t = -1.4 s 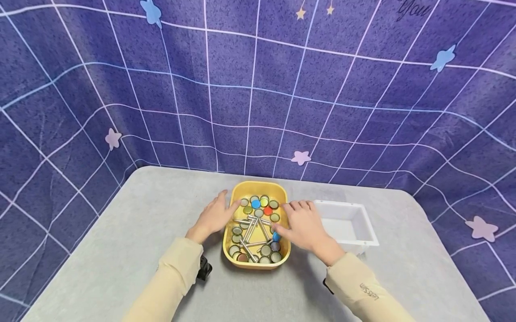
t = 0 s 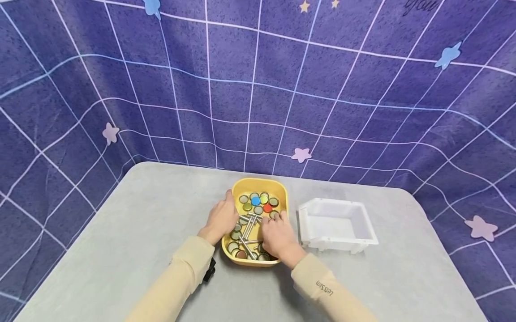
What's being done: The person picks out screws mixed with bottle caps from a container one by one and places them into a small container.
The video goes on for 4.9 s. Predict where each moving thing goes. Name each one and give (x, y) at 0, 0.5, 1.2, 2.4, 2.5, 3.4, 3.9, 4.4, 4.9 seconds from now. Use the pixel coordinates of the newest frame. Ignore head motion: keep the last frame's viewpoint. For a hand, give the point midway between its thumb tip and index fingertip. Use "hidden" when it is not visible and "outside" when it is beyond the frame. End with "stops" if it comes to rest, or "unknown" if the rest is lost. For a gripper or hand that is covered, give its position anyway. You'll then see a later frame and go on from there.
long silver screw: hidden hidden (261, 224) (297, 190) (302, 189) (325, 202) (310, 228) stops
right hand: (260, 232) (259, 231) (256, 226) (290, 195) (295, 195) (318, 207) (321, 211) (308, 207) (279, 215)

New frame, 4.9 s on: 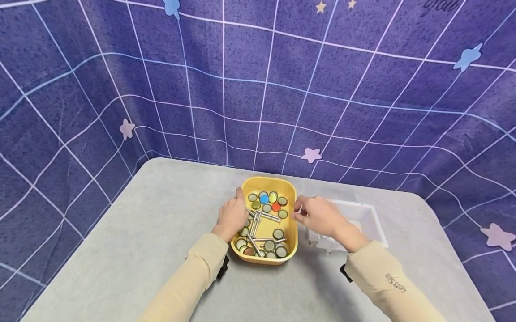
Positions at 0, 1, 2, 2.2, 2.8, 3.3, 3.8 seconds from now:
long silver screw: (263, 239) (263, 239) (263, 239) (263, 240) (265, 239) (265, 224) (270, 213)
right hand: (288, 214) (269, 244) (271, 244) (271, 244) (269, 243) (262, 228) (266, 219)

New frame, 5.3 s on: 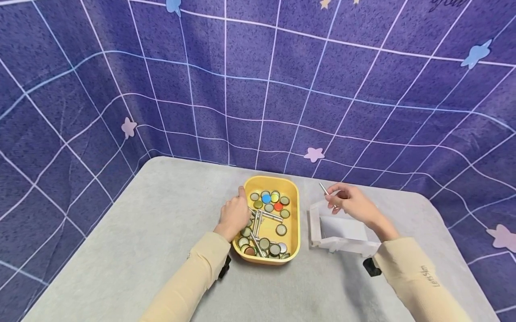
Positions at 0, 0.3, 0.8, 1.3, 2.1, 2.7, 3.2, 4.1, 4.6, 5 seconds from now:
long silver screw: (326, 191) (333, 197) (327, 227) stops
right hand: (320, 196) (328, 201) (335, 213) (332, 210) (287, 214) (261, 236) (253, 251) (262, 245) (258, 244) (258, 241)

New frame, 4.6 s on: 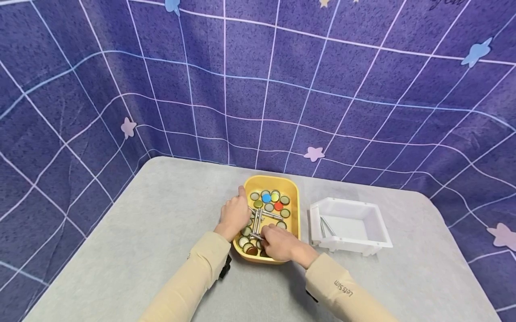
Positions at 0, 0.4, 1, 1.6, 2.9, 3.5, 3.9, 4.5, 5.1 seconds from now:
long silver screw: (259, 236) (260, 235) (260, 223) (271, 217) (316, 195) (332, 208) (331, 219) stops
right hand: (258, 244) (258, 240) (258, 230) (269, 223) (312, 199) (330, 211) (333, 210) (310, 205) (286, 207)

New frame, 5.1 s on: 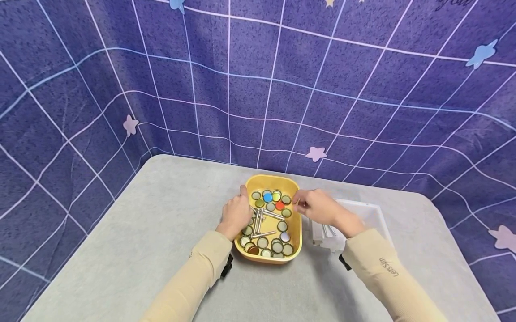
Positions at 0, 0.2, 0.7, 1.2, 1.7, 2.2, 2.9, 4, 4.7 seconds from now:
long silver screw: (264, 234) (264, 234) (264, 234) (264, 234) (263, 235) (264, 233) (260, 227) (270, 208) (289, 195)
right hand: (288, 206) (278, 211) (264, 221) (257, 233) (260, 237) (260, 236) (256, 233) (264, 214) (284, 201)

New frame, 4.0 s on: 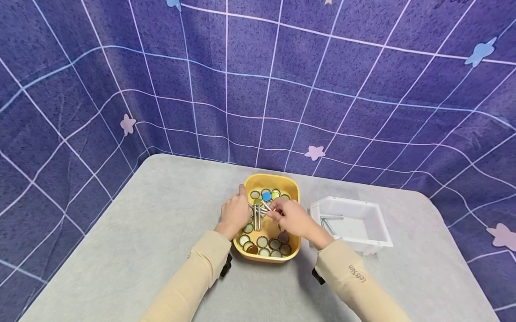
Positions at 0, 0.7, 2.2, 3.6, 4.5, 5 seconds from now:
long silver screw: (268, 207) (288, 194) (333, 202) (335, 224) stops
right hand: (262, 214) (283, 200) (330, 209) (305, 201) (267, 209) (254, 220)

